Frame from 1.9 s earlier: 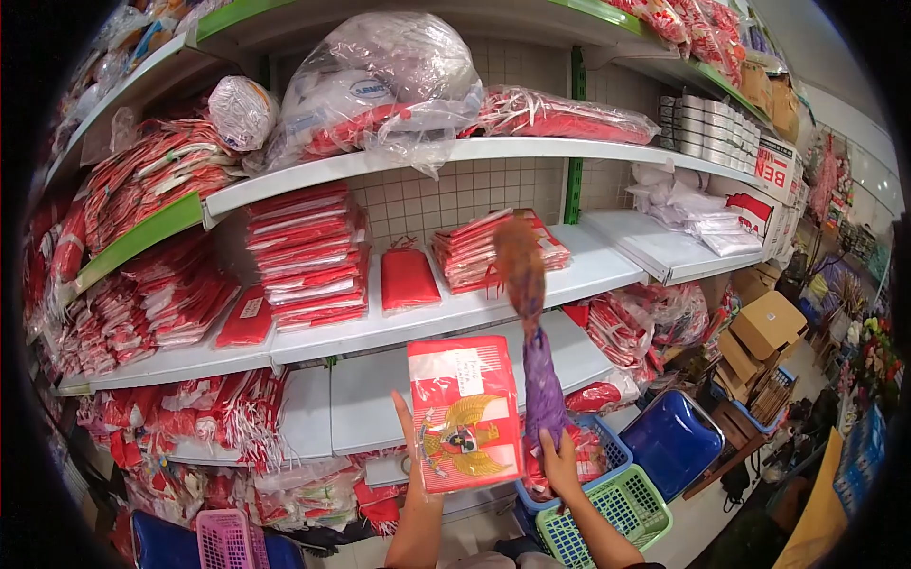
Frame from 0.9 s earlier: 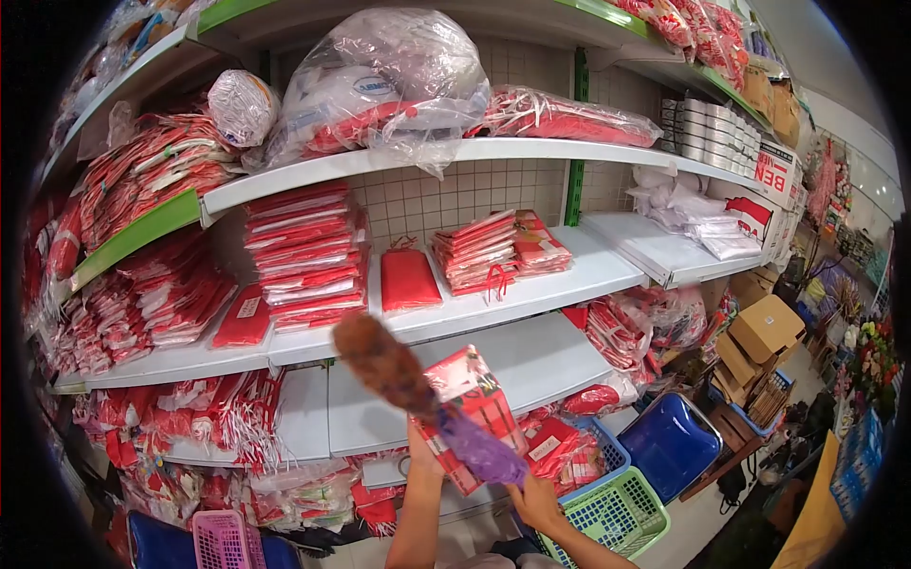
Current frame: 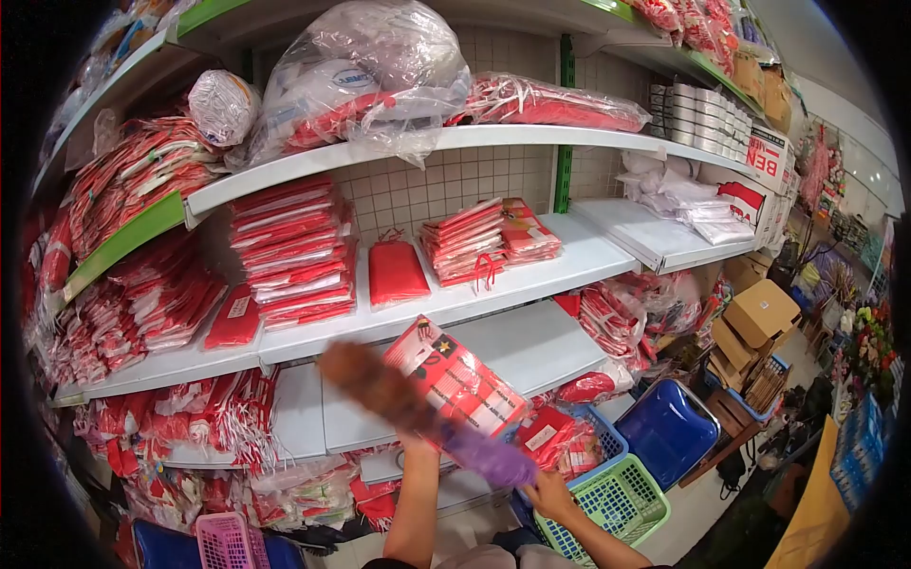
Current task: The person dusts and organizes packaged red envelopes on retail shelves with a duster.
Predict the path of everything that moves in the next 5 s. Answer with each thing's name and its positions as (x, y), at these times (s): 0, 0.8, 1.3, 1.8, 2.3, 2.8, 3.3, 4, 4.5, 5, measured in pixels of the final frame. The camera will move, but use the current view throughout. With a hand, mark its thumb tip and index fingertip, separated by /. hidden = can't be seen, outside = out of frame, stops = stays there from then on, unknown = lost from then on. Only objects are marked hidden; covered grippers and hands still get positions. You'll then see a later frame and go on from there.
purple and brown feather duster: (461, 441) (509, 379) (498, 369) (599, 233) (597, 244) stops
red eagle packet with white label: (455, 387) (451, 396) (496, 352) (526, 312) (536, 277) (556, 232) (518, 236) (520, 223) (524, 230) (524, 230)
left hand: (392, 395)/(414, 378) (406, 383)/(438, 362) (445, 344)/(476, 332) (490, 286)/(513, 274) (514, 256)/(548, 255) (551, 258)/(539, 233) (549, 264)/(530, 240) (548, 262)/(527, 239) (563, 338)/(571, 319) (572, 457)/(575, 447)
right hand: (521, 479)/(528, 470) (528, 460)/(535, 450) (551, 422)/(560, 409) (614, 269)/(621, 250) (560, 284)/(561, 246) (583, 216)/(576, 200) (533, 208)/(538, 195) (534, 238)/(533, 226) (588, 328)/(590, 322) (592, 456)/(594, 454)

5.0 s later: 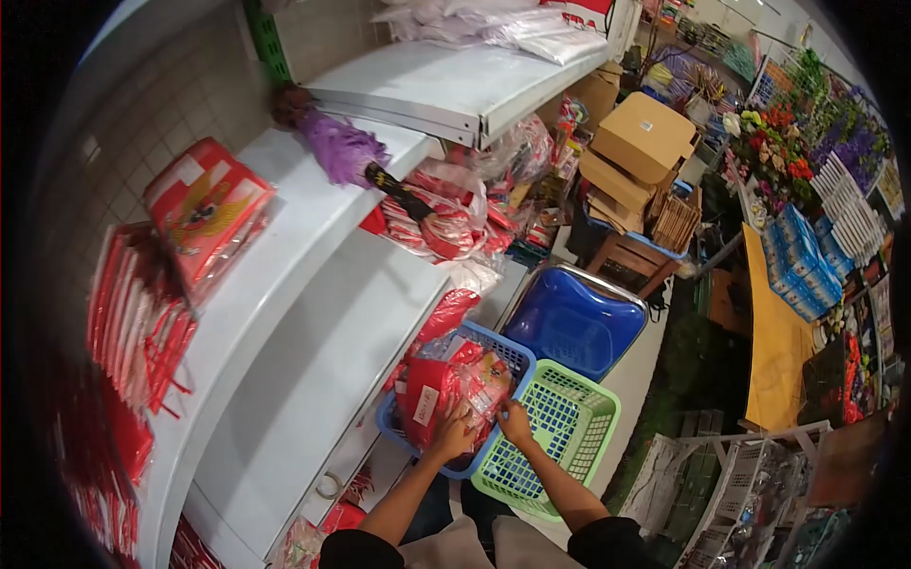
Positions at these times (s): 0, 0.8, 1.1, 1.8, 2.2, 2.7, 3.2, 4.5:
purple and brown feather duster: (339, 148) (339, 148) (339, 148) (339, 148) (336, 145) (313, 152) (292, 204) (364, 450)
red striped eagle packet: (485, 384) (489, 378) (504, 367) hidden hidden hidden (348, 494) outside
right hand: (498, 410)/(499, 404) (491, 402)/(491, 397) (526, 377)/(520, 373) (517, 399)/(508, 381) (374, 170)/(391, 138) (335, 266)/(353, 270) (362, 483)/(366, 442) outside/(468, 556)

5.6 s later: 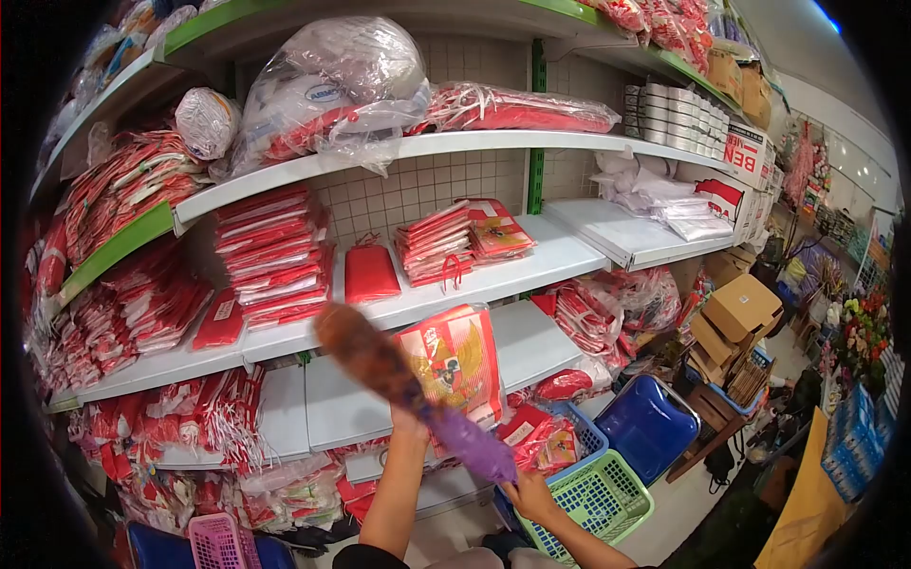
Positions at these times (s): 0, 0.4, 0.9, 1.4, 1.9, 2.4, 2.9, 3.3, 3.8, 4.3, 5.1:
purple and brown feather duster: (448, 425) (445, 425) (453, 405) (500, 403) (543, 313) (479, 316) (478, 394) (456, 408) (460, 408) (445, 397) (567, 238)
red striped eagle packet: (454, 370) (454, 376) (473, 382) (434, 388) (486, 431) (461, 431) hidden hidden hidden hidden hidden
left hand: (385, 361)/(416, 343) (383, 373)/(409, 357) (394, 369)/(437, 352) (388, 372)/(409, 356) (449, 386)/(463, 387) (439, 405)/(459, 388) unknown
right hand: (503, 476)/(511, 476) (503, 478)/(512, 479) (504, 478)/(511, 475) (519, 472)/(522, 473) (511, 426)/(511, 409) (465, 427)/(473, 418) (493, 478)/(504, 478) (495, 480)/(507, 483) (498, 473)/(505, 475) (498, 455)/(504, 451) (579, 266)/(588, 254)

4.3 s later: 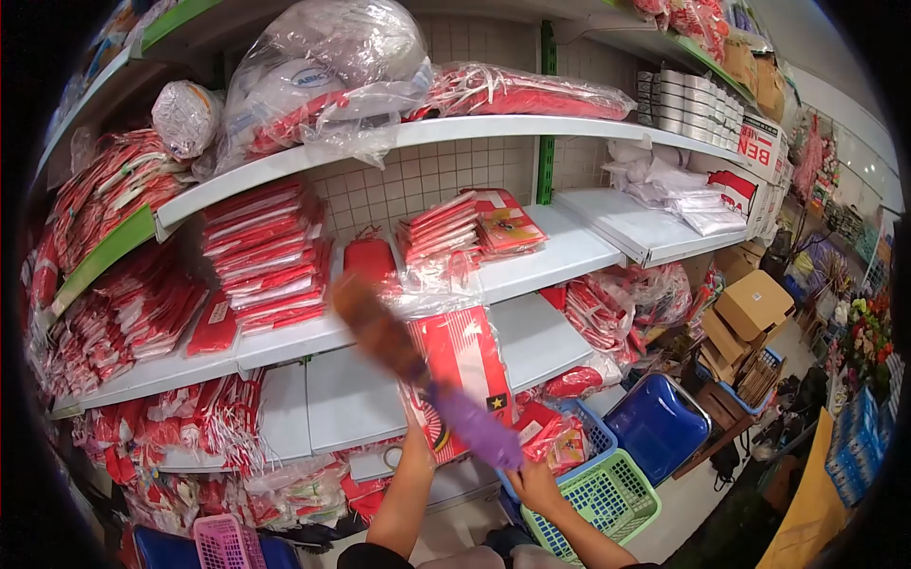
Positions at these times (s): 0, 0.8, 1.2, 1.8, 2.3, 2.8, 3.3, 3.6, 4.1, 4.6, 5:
purple and brown feather duster: (451, 404) (580, 232) stops
red striped eagle packet: hidden hidden (519, 319) (517, 331) (532, 307) (492, 194) (495, 213) (498, 216) stops
right hand: (507, 467)/(513, 461) (594, 262)/(603, 249) (548, 245)/(542, 240) (544, 284)/(553, 257) (573, 271)/(572, 262) (525, 203)/(523, 194) (515, 239)/(515, 219) (518, 251)/(518, 224) (555, 318)/(558, 295) (571, 455)/(579, 444) (566, 468)/(571, 461)

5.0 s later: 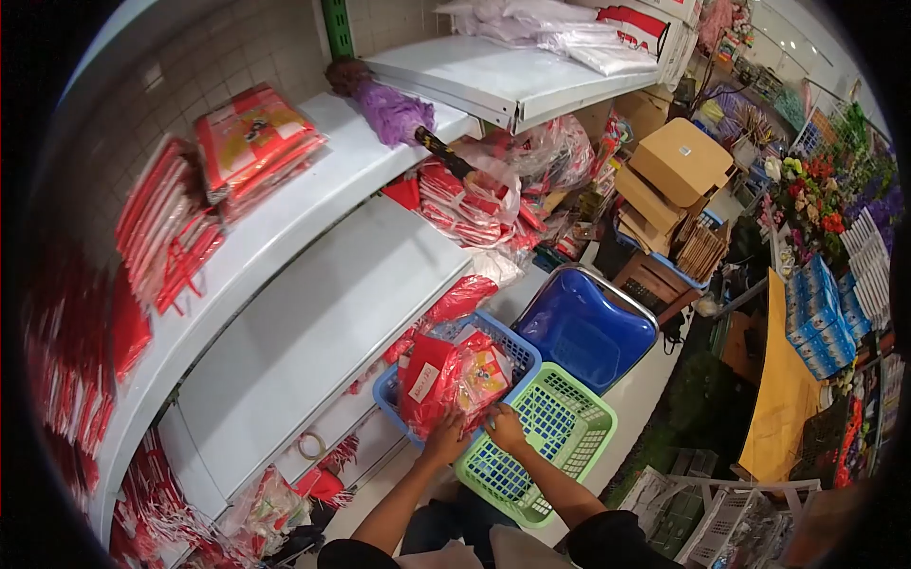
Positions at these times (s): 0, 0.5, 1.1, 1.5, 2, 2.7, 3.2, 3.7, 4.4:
purple and brown feather duster: (391, 111) (391, 111) (391, 111) (391, 111) (391, 111) (384, 116) (308, 311) (400, 318) (375, 360)
red eagle packet with white header: (483, 376) (489, 367) (505, 359) (454, 368) (385, 329) (298, 274) (324, 277) (324, 377) (276, 386)
left hand: (471, 435)/(464, 410) (463, 426)/(460, 403) (466, 401)/(466, 395) (401, 342)/(444, 337) (302, 319)/(346, 296) (203, 271)/(237, 236) (220, 294)/(251, 263) (218, 377)/(261, 339) (183, 415)/(222, 361)
right hand: (484, 422)/(487, 409) (474, 399)/(479, 388) (510, 376)/(512, 373) (504, 425)/(494, 406) (473, 323)/(469, 309) (392, 216)/(420, 192) (379, 409)/(391, 379) (438, 470)/(448, 434) (429, 504)/(437, 473)

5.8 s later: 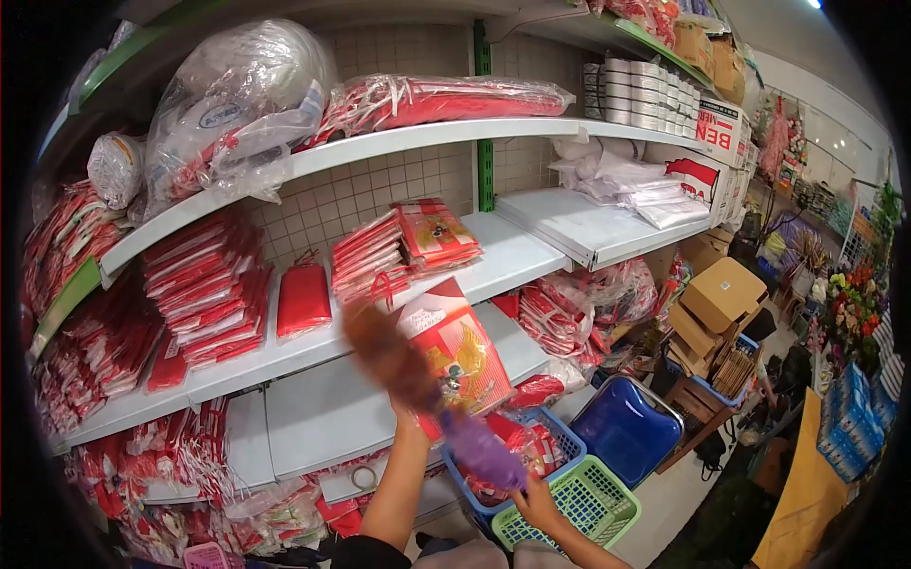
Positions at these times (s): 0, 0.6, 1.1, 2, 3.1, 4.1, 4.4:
purple and brown feather duster: (460, 428) (498, 371) (487, 392) (500, 315) (479, 388) (468, 371) (451, 347)
red eagle packet with white header: (454, 357) (465, 393) (468, 404) (482, 402) (418, 396) (426, 398) (421, 374)
left hand: (381, 360)/(415, 344) (409, 367)/(448, 353) (401, 366)/(456, 354) (471, 405)/(477, 386) (381, 381)/(407, 359) (388, 369)/(425, 355) (380, 355)/(403, 337)
right hand: (512, 485)/(517, 465) (516, 462)/(522, 441) (534, 467)/(539, 450) (491, 429)/(501, 416) (511, 470)/(520, 451) (499, 453)/(508, 431) (502, 414)/(511, 388)

